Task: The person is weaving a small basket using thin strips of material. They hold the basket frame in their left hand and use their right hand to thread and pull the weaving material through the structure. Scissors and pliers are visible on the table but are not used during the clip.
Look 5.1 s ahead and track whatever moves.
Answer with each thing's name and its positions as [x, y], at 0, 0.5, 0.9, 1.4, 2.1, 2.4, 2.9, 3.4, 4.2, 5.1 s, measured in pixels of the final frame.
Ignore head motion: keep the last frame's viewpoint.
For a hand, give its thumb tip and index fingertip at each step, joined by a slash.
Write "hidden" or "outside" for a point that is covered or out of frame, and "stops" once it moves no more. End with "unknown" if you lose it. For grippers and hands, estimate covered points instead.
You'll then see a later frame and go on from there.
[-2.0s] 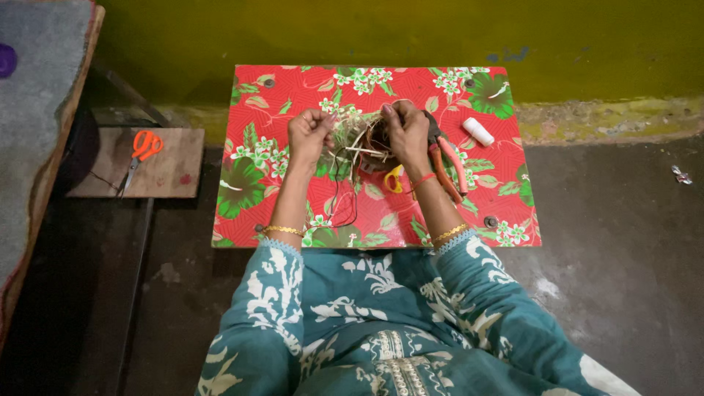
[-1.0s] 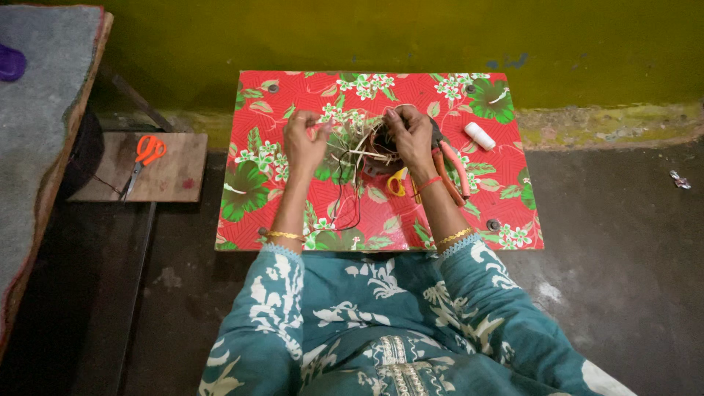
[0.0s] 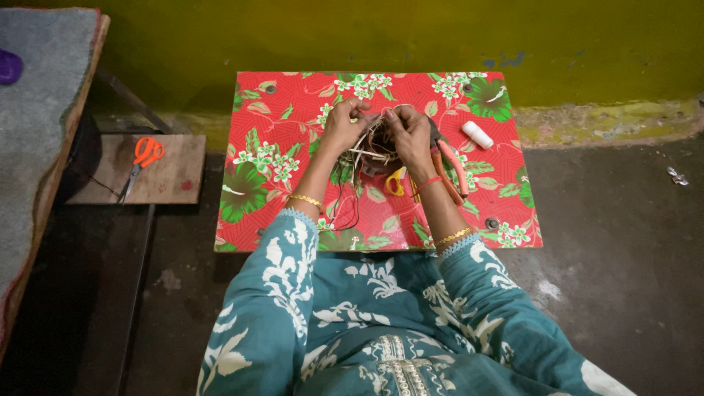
cream-colored string: [370, 121] [368, 120] [368, 119] [412, 99] [436, 86] [450, 69] [378, 71] [460, 94] [393, 106] [485, 71]
left hand: [371, 118]/[367, 111] [356, 107]/[358, 112] [341, 115]/[341, 126] [337, 112]/[336, 122] [386, 127]/[387, 123] [350, 122]/[347, 123] [338, 70]/[357, 64] [409, 158]/[414, 126] [387, 78]/[393, 76] [351, 109]/[352, 102]
right hand: [388, 111]/[387, 122] [392, 110]/[388, 119] [415, 93]/[409, 107] [505, 65]/[487, 76] [466, 80]/[443, 67] [551, 54]/[529, 42] [354, 135]/[354, 115] [499, 74]/[480, 92] [385, 129]/[388, 96] [477, 49]/[475, 45]

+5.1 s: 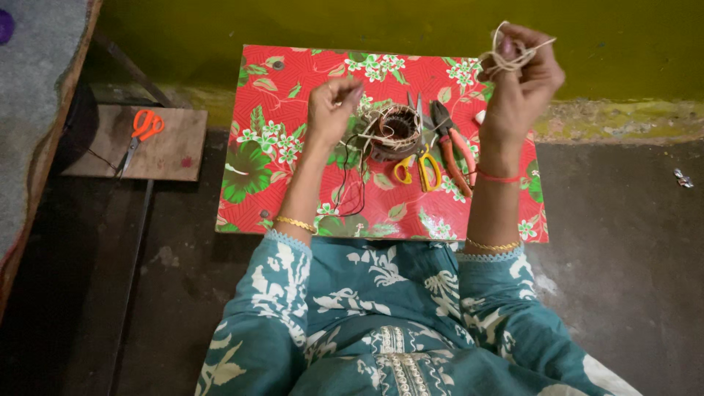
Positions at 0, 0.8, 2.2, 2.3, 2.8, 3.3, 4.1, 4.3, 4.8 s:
cream-colored string: [506, 61] [403, 129] [379, 114] [380, 113] [372, 116] [368, 119] [363, 116] stops
left hand: [360, 94]/[362, 87] [360, 107]/[361, 112] [341, 89]/[340, 81] [341, 79]/[336, 85] [329, 80]/[333, 97] [336, 119]/[336, 106] [326, 108]/[327, 94] [310, 109]/[308, 98] [311, 115]/[308, 103]
right hand: [502, 36]/[500, 33] [438, 144]/[444, 126] [440, 139]/[449, 130] [440, 140]/[450, 130] [441, 140]/[451, 129] [441, 140]/[452, 129] [440, 139]/[449, 130] stops

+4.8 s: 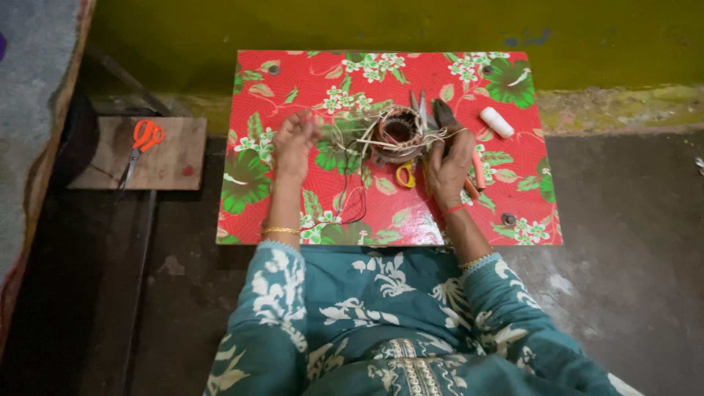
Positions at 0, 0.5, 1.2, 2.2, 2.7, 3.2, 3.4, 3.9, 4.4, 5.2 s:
cream-colored string: [357, 123] [353, 132] [350, 124] [351, 141] [350, 143] [351, 153] [350, 143] [344, 144] [349, 162] [366, 144]
left hand: [309, 121]/[305, 109] [294, 122]/[306, 111] [293, 124]/[311, 116] [330, 119]/[332, 117] [346, 113]/[349, 103] [346, 134]/[343, 110] [370, 136]/[365, 119] [316, 102]/[322, 107] [250, 119]/[259, 124] [289, 145]/[291, 150]
right hand: [440, 141]/[447, 128] [429, 142]/[437, 122] [400, 266]/[412, 208] [385, 127]/[400, 82] [363, 117]/[365, 112] [357, 88]/[360, 88] [345, 88]/[353, 91] [373, 88]/[374, 93] [456, 78]/[443, 88] [470, 79]/[467, 81]

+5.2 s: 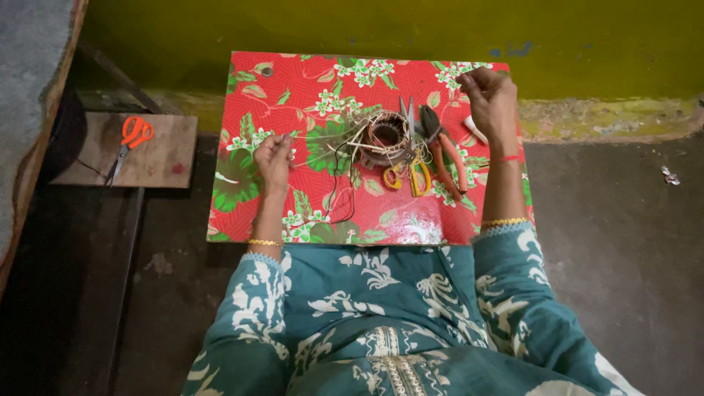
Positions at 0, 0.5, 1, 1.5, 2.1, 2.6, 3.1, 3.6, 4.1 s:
cream-colored string: [368, 130] [355, 133] [353, 135] [373, 137] [391, 151] [393, 164] [408, 156] [446, 104] [417, 123]
left hand: [286, 136]/[288, 141] [283, 136]/[287, 140] [269, 130]/[274, 132] [292, 120]/[265, 112] [405, 193]/[399, 169] [405, 188]/[403, 175] [397, 171]/[403, 171] [368, 165]/[368, 158] [357, 137]/[356, 126]
right hand: [466, 77]/[462, 79] [405, 149]/[420, 148] [406, 150]/[409, 154] [411, 133]/[414, 137] [411, 133]/[410, 132] [411, 189]/[416, 183] [424, 147]/[431, 144] [464, 65]/[480, 74] [448, 94]/[454, 87]

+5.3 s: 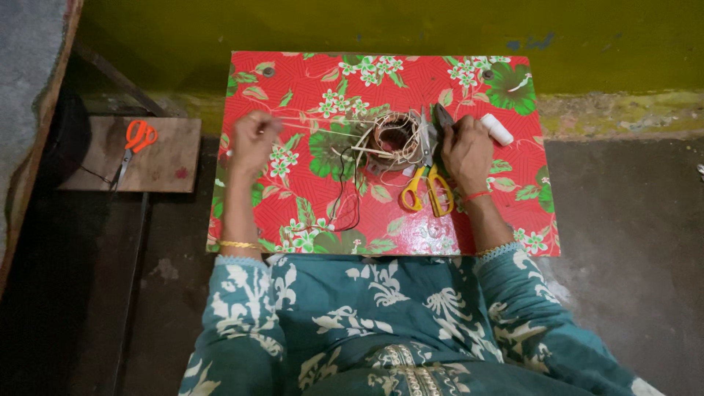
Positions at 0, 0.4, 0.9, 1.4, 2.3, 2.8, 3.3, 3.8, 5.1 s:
cream-colored string: [357, 124] [368, 129] [369, 129] [371, 134] [356, 135] [306, 136] [342, 131] [346, 132] [312, 137]
left hand: [276, 125]/[279, 126] [299, 131]/[283, 108] [355, 133]/[353, 131] [358, 140]/[361, 140] [321, 132]/[325, 132] [195, 142]/[201, 144] [349, 135]/[341, 127] [359, 138]/[358, 130] [233, 152]/[231, 148]

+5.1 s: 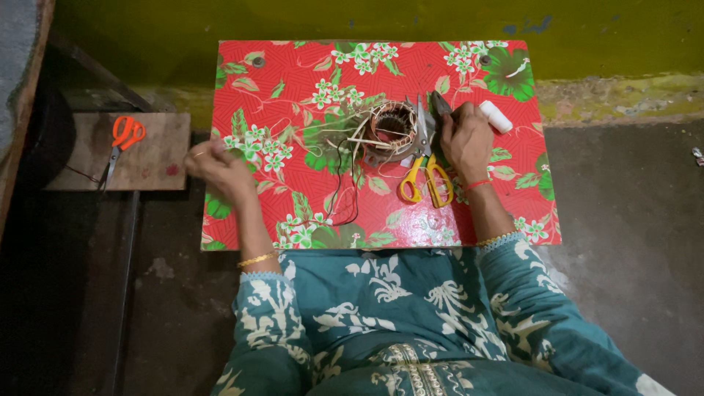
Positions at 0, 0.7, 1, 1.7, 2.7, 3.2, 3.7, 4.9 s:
cream-colored string: [308, 130] [339, 125] [343, 126] [300, 134] [337, 126] [324, 133] [287, 139] [325, 121]
left hand: [226, 146]/[224, 142] [353, 133]/[350, 127] [354, 131]/[350, 126] [218, 145]/[213, 146] [350, 129]/[353, 122] [307, 124]/[302, 125] [193, 146]/[196, 147] [321, 110]/[314, 107]
right hand: [448, 115]/[459, 118] [447, 113]/[459, 117] [450, 114]/[462, 117] [448, 115]/[460, 117] [449, 113]/[461, 116] [449, 112]/[460, 115] [447, 114]/[459, 117] [406, 132]/[420, 113]

